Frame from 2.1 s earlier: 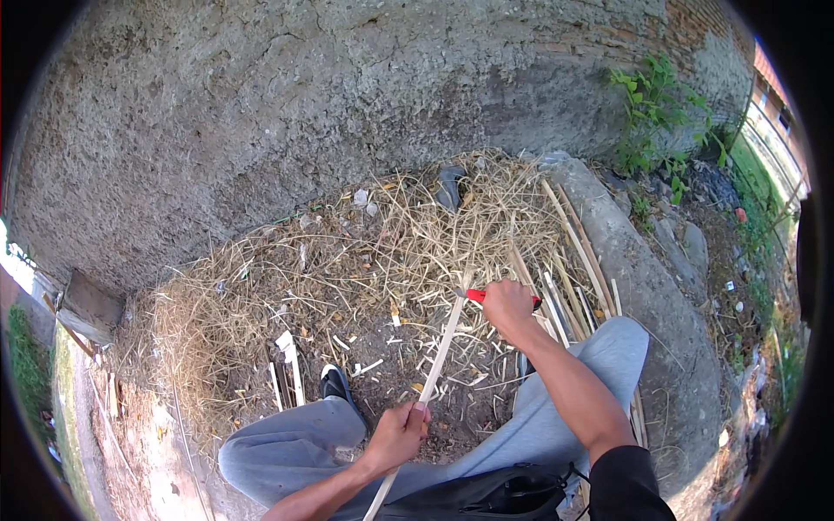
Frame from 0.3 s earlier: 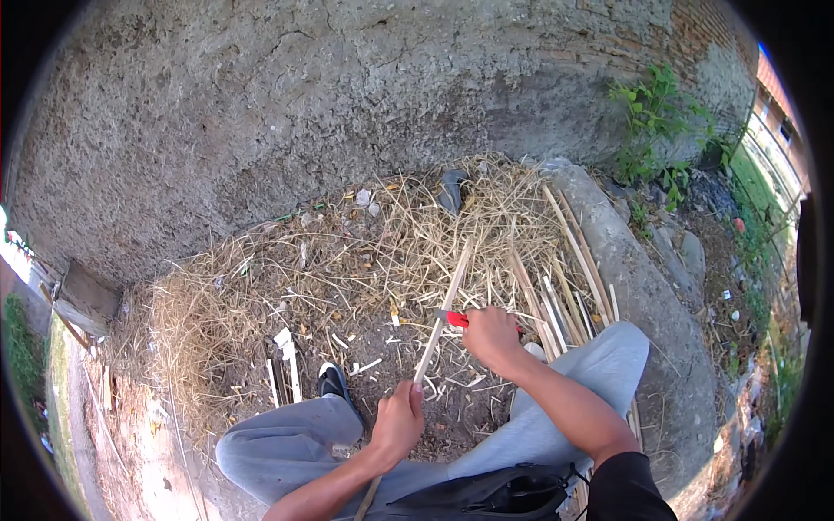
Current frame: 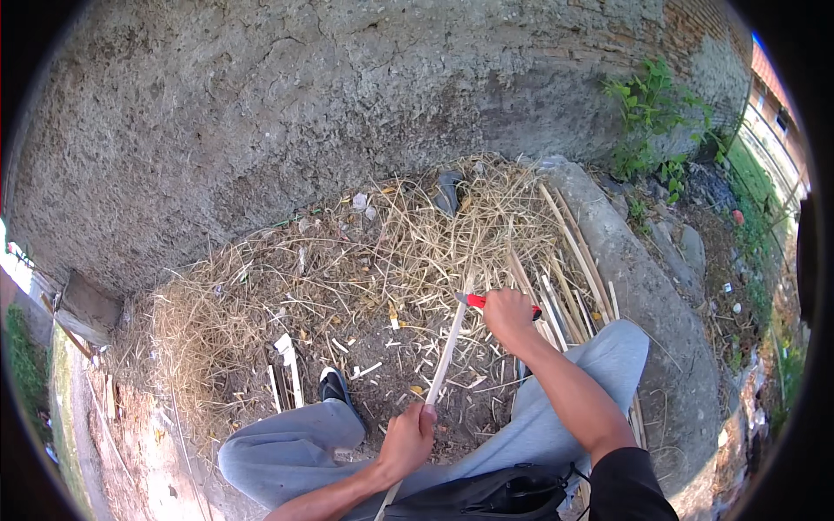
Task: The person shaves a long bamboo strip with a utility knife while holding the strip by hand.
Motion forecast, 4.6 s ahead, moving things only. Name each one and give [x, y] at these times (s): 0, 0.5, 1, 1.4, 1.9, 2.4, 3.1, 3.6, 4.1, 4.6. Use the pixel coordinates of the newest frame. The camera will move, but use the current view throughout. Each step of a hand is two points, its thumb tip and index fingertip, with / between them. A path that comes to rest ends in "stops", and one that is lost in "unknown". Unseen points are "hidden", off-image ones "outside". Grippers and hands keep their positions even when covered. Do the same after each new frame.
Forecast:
long bamboo strip: [431, 397] [418, 381] [416, 385] [437, 399] [428, 380] [429, 390] [432, 397] [438, 389] [432, 399] [395, 378]
red utility knife: [493, 305] [508, 281] [471, 334] [524, 278] [474, 333] [481, 325] [494, 311] [502, 308] [499, 304] [518, 285]
left hand: [427, 407]/[427, 417] [411, 402]/[412, 410] [415, 395]/[416, 405] [431, 418]/[429, 428] [421, 388]/[433, 397] [427, 405]/[432, 415] [427, 412]/[427, 418] [430, 410]/[427, 411] [427, 417]/[427, 417] [394, 400]/[395, 404]
right hand: [489, 306]/[491, 309] [499, 286]/[506, 284] [470, 339]/[472, 336] [521, 282]/[523, 285] [477, 333]/[477, 332] [486, 324]/[488, 326] [494, 313]/[496, 314] [504, 311]/[505, 313] [499, 303]/[501, 309] [511, 292]/[517, 289]

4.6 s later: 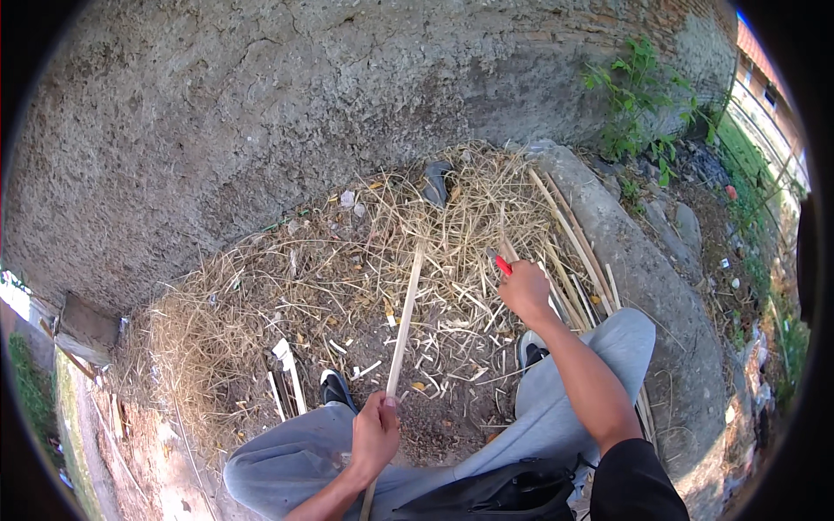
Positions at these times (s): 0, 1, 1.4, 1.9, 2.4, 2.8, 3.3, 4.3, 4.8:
long bamboo strip: [394, 379] [425, 394] [422, 394] [423, 391] [424, 379] [434, 403] [415, 382] [417, 402] [414, 403]
red utility knife: [512, 275] [487, 294] [480, 297] [478, 290] [471, 302] [491, 287] [481, 291] [472, 302] [482, 297]
left hand: [394, 401]/[395, 405] [422, 412]/[421, 414] [418, 409]/[421, 416] [424, 405]/[424, 409] [425, 397]/[427, 403] [434, 422]/[431, 428] [413, 404]/[414, 413] [420, 407]/[426, 421] [415, 424]/[419, 437]
right hand: [506, 282]/[512, 279] [487, 293]/[488, 296] [479, 297]/[481, 300] [479, 295]/[481, 295] [475, 303]/[474, 304] [494, 282]/[496, 286] [477, 294]/[481, 291] [472, 298]/[473, 303] [481, 300]/[482, 302]

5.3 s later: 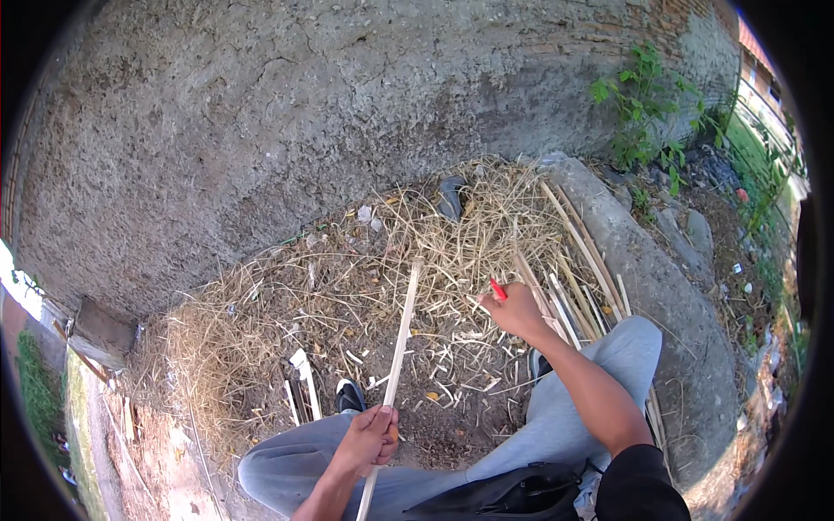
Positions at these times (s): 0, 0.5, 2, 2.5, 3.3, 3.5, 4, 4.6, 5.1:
long bamboo strip: [391, 391] [431, 356] [428, 314] [385, 306] [354, 322] [355, 315] [393, 300] [398, 296] [389, 307]
red utility knife: [502, 294] [481, 308] [481, 251] [516, 247] [506, 223] [456, 260] [432, 283] [443, 311] [430, 324]
left hand: [388, 407]/[393, 423] [420, 360]/[434, 380] [403, 321]/[424, 326] [374, 319]/[395, 325] [349, 325]/[365, 338] [351, 316]/[368, 325] [383, 322]/[396, 328] [390, 334]/[409, 339] [383, 342]/[402, 351]
right hand: [487, 297]/[503, 309] [447, 311]/[448, 320] [449, 252]/[453, 266] [480, 245]/[477, 246] [474, 216]/[462, 239] [440, 259]/[449, 257] [426, 287]/[432, 284] [433, 313]/[439, 309] [418, 330]/[429, 326]

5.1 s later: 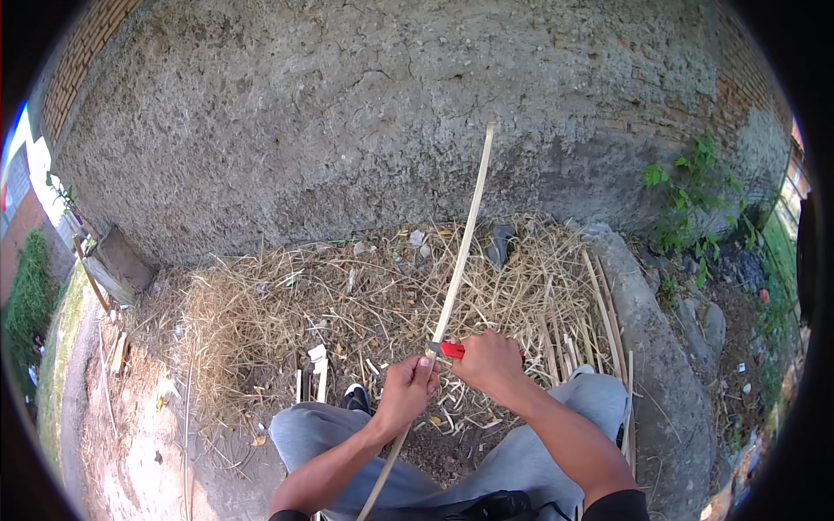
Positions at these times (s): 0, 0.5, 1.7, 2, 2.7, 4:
long bamboo strip: [440, 330] [447, 347] [423, 371] [403, 358] [431, 358] [435, 354]
red utility knife: [469, 353] [487, 329] [584, 285] [484, 350] [466, 364] [457, 373]
left hand: [428, 358]/[440, 370] [431, 374]/[442, 389] [390, 414]/[399, 428] [395, 378]/[408, 388] [417, 370]/[430, 383] [422, 391]/[427, 394]
right hand: [459, 356]/[467, 355] [480, 333]/[483, 335] [569, 288]/[580, 296] [476, 355]/[487, 341] [455, 372]/[460, 359] [445, 380]/[457, 378]

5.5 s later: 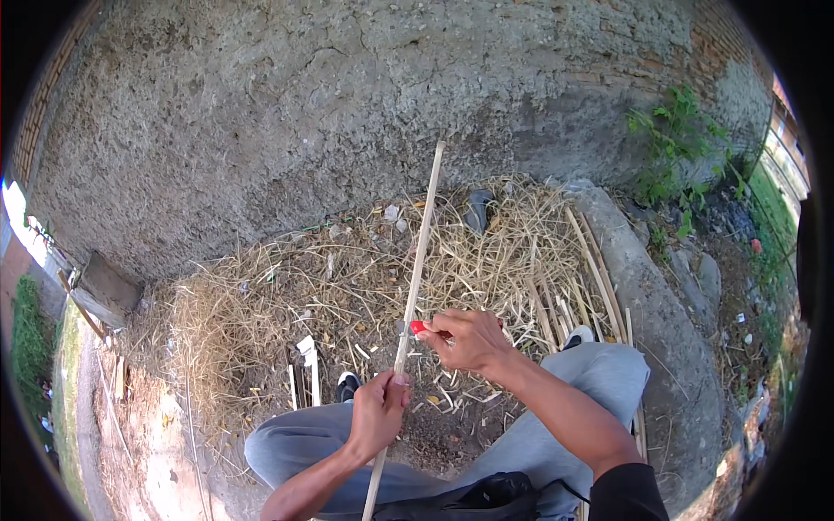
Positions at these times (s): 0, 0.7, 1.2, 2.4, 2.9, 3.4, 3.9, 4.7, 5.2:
long bamboo strip: [405, 336] [412, 335] [357, 379] [453, 309] [448, 317] [440, 321] [453, 329] [430, 327] [433, 325]
red utility knife: [435, 331] [451, 307] [529, 251] [497, 264] [491, 274] [487, 281] [487, 284] [462, 337] [469, 321]
left hand: [401, 377]/[409, 388] [393, 403]/[400, 410] [330, 458]/[333, 475] [454, 331]/[456, 340] [439, 329]/[453, 341] [431, 333]/[446, 345] [440, 349]/[460, 355] [422, 346]/[436, 359] [427, 346]/[435, 361]
right hand: [424, 337]/[437, 334] [441, 308]/[454, 307] [518, 246]/[527, 253] [464, 278]/[468, 282] [468, 277]/[463, 286] [464, 270]/[463, 290] [458, 279]/[461, 289] [458, 340]/[466, 337] [470, 320]/[473, 321]

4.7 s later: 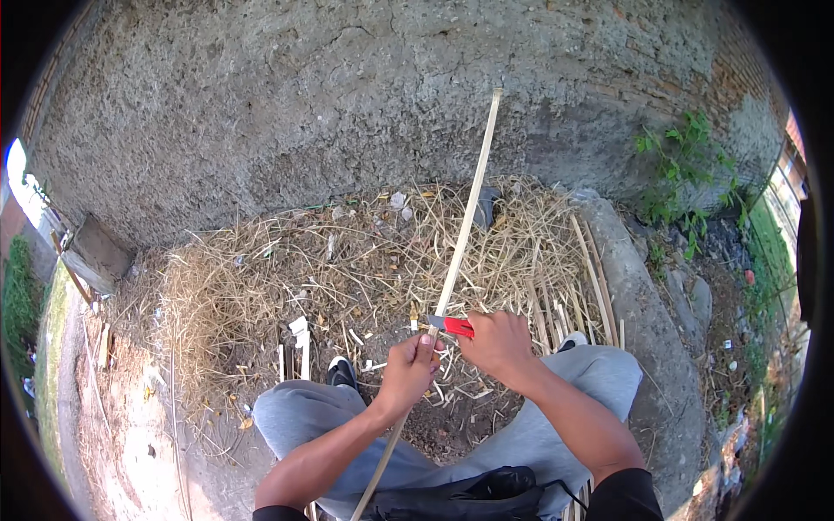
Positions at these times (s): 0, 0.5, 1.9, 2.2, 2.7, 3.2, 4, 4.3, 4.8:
long bamboo strip: [439, 317] [441, 315] [414, 313] [421, 315] [429, 313] [430, 312] [432, 307] [435, 298] [464, 326]
red utility knife: [469, 330] [476, 314] [480, 307] [469, 325] [464, 322] [457, 331] [457, 329] [460, 325] [533, 265]
left hand: [429, 335]/[442, 350] [434, 335]/[439, 351] [401, 343]/[411, 357] [413, 331]/[425, 344] [419, 335]/[430, 347] [420, 335]/[429, 345] [419, 340]/[424, 355] [421, 339]/[426, 353] [430, 375]/[430, 392]
right hand: [466, 332]/[473, 330] [476, 313]/[478, 314] [463, 309]/[482, 298] [456, 324]/[472, 307] [463, 324]/[463, 312] [450, 339]/[458, 333] [448, 336]/[458, 333] [449, 331]/[457, 329] [523, 267]/[531, 274]

